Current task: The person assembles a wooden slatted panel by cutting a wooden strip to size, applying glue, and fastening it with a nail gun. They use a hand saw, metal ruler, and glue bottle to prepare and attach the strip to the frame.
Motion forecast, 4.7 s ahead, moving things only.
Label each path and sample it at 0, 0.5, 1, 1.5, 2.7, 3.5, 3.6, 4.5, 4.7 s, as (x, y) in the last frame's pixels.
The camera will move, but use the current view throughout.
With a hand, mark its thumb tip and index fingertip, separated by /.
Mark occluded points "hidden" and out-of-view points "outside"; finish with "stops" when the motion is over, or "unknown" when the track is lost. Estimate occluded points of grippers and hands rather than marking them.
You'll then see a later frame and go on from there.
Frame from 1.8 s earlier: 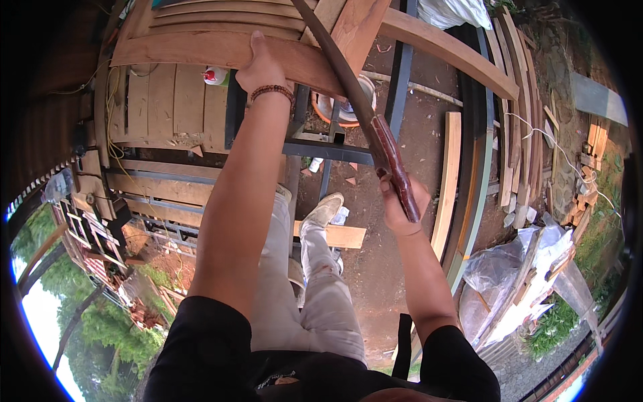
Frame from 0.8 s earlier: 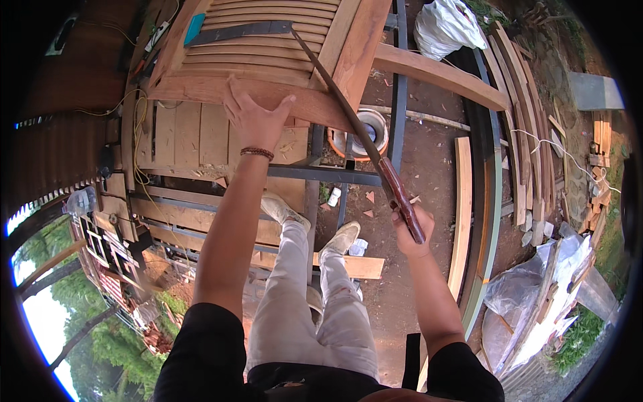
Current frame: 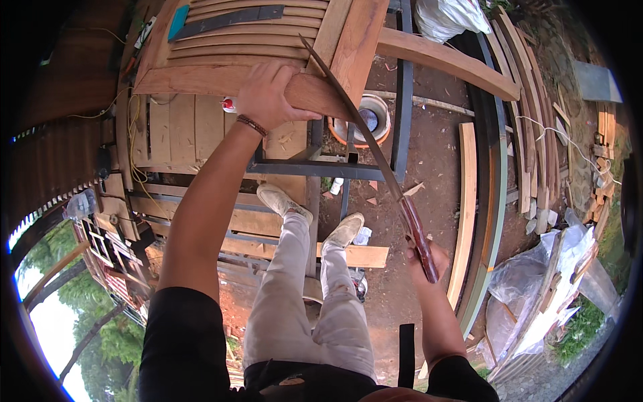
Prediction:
hand saw with reddish wooden handle: (380, 161) (386, 190) (351, 143) (383, 172) (371, 131) (374, 162) (367, 141) (433, 218) (415, 205)
left hand: (313, 114)/(297, 72) (309, 113)/(297, 69) (303, 110)/(293, 67) (308, 109)/(294, 68) (313, 110)/(297, 71) (311, 116)/(294, 74) (312, 112)/(296, 71) (296, 115)/(296, 78) (298, 117)/(297, 78)
right hand: (407, 247)/(412, 247) (413, 275)/(420, 276) (389, 234)/(397, 238) (410, 255)/(415, 257) (399, 223)/(404, 223) (404, 239)/(410, 240) (403, 226)/(410, 228) (428, 321)/(430, 321) (418, 315)/(422, 315)

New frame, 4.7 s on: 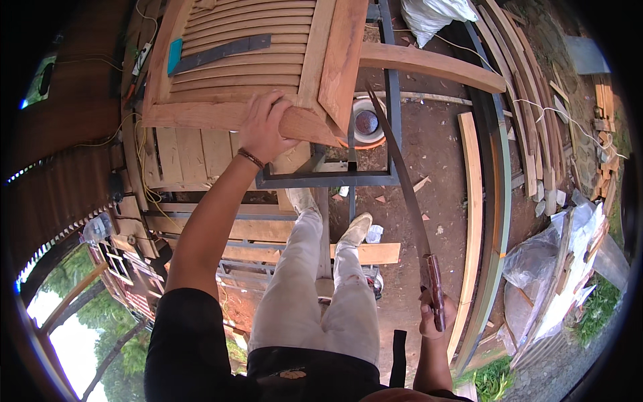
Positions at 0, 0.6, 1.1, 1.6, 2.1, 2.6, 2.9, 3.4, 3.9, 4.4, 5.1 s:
hand saw with reddish wooden handle: (412, 204) (334, 162) (332, 165) (329, 158) (422, 164) (429, 119) (336, 9) (327, 18) (328, 11) (329, 24) (323, 23)
short mitred wooden strip: (239, 116) (234, 120) (231, 119) (233, 119) (238, 118) (225, 113) (242, 106) (245, 105) (243, 120) (262, 130) (235, 119)
left hand: (296, 136)/(290, 102) (301, 144)/(282, 104) (288, 139)/(279, 102) (293, 141)/(280, 102) (305, 145)/(290, 106) (319, 141)/(305, 98) (192, 105)/(186, 127) (201, 92)/(181, 123) (191, 99)/(174, 129) (186, 104)/(177, 129) (292, 140)/(273, 103)
right hand: (423, 305)/(427, 305) (381, 245)/(389, 243) (383, 241)/(390, 238) (376, 233)/(385, 232) (417, 255)/(418, 256) (405, 219)/(413, 222) (346, 83)/(356, 81) (335, 87)/(346, 77) (347, 84)/(348, 67) (341, 84)/(339, 70) (336, 87)/(335, 72)

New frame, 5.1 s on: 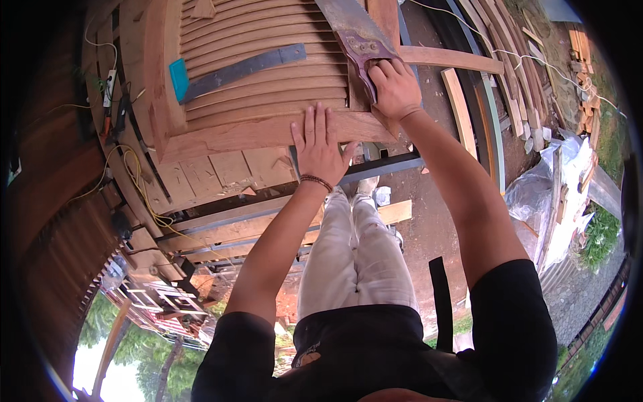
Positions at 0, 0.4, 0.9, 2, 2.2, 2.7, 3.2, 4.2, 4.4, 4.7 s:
hand saw with reddish wooden handle: (349, 22) (347, 15) (348, 9) (351, 11) (353, 10) (351, 19) (372, 181) (256, 190) (250, 150) (254, 149)
short mitred wooden strip: (276, 131) (263, 133) stops
left hand: (339, 140)/(314, 108) (359, 174)/(366, 161) (198, 84)/(178, 83) (174, 91)/(155, 109) (178, 92)/(160, 108) (187, 100)/(160, 80) (200, 97)/(201, 84) (195, 109)/(195, 104) stops
right hand: (372, 85)/(370, 72) (374, 81)/(372, 67) (374, 81)/(376, 66) (377, 81)/(380, 68) (382, 84)/(384, 69) (381, 96)/(379, 85) (307, 216)/(310, 218) (202, 185)/(206, 188) (199, 155)/(209, 158) (197, 153)/(208, 156)

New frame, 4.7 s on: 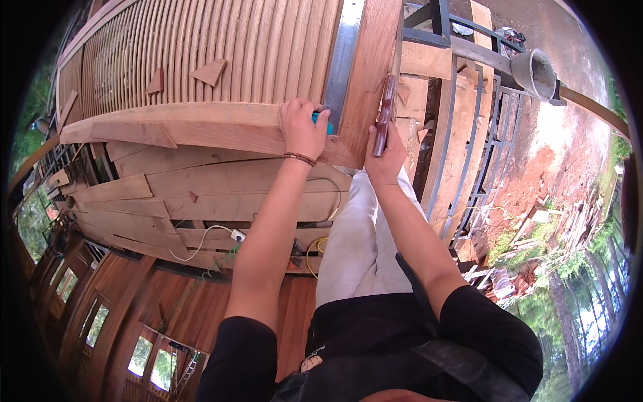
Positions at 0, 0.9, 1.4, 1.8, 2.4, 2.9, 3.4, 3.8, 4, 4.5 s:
hand saw with reddish wooden handle: (395, 65) (393, 70) (396, 69) (399, 66) (435, 100) (430, 100) (441, 105) (444, 129) (429, 146) (359, 209)
metal try square with teal handle: (342, 62) (342, 62) (342, 62) (342, 62) (342, 62) (342, 62) (335, 64) (268, 20) (271, 10) (274, 53)
short mitred wooden strip: (371, 72) (371, 72) (371, 72) (371, 72) (371, 72) (371, 72) (371, 72) (371, 72) (371, 72) (400, 110)
left hand: (325, 114)/(319, 112) (329, 114)/(322, 111) (330, 114)/(323, 110) (312, 135)/(305, 128) outside/(337, 386) (349, 386)/(357, 358) (325, 96)/(313, 88) (267, 55)/(254, 46) (298, 38)/(278, 26) (387, 58)/(343, 21)
right hand: (372, 130)/(381, 121) (374, 128)/(381, 118) (374, 129)/(381, 118) (380, 130)/(386, 118) (424, 169)/(428, 158) (417, 167)/(421, 159) (428, 179)/(431, 173) (428, 207)/(434, 198) (421, 235)/(425, 227) (385, 274)/(388, 267)

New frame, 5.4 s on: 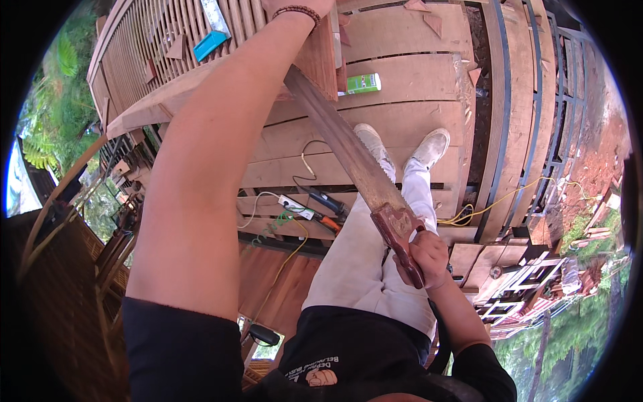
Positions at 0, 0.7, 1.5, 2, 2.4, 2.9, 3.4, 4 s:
hand saw with reddish wooden handle: (357, 166) (360, 168) (367, 176) (360, 164) (364, 179) (358, 171) (366, 163) (365, 173)
short mitred wooden strip: (320, 40) (316, 43) (312, 40) (308, 38) (311, 40) (303, 39) (312, 36) (305, 37)
right hand: (399, 253)/(406, 247) (408, 257)/(412, 254) (413, 262)/(420, 257) (412, 259)/(420, 254) (411, 269)/(418, 263) (411, 266)/(418, 260) (412, 255)/(418, 252) (408, 259)/(417, 254)

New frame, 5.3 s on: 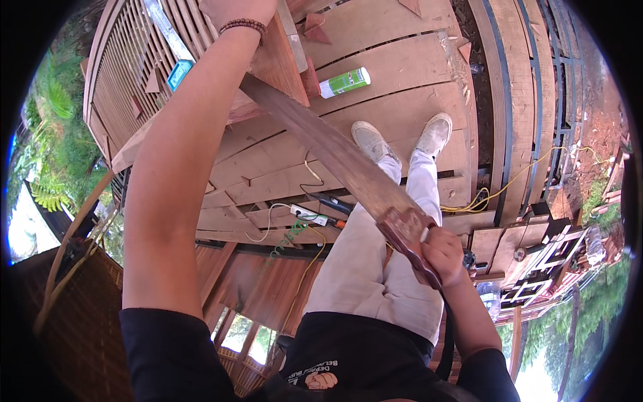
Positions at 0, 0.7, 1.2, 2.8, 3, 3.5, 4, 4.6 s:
hand saw with reddish wooden handle: (347, 169) (336, 165) (357, 182) (330, 157) (360, 188) (332, 150) (355, 171) (364, 171)
right hand: (415, 259)/(423, 252) (413, 258)/(421, 249) (418, 274)/(426, 265) (398, 254)/(406, 239) (426, 284)/(436, 279) (401, 239)/(411, 231) (421, 257)/(431, 247) (429, 255)/(437, 251)

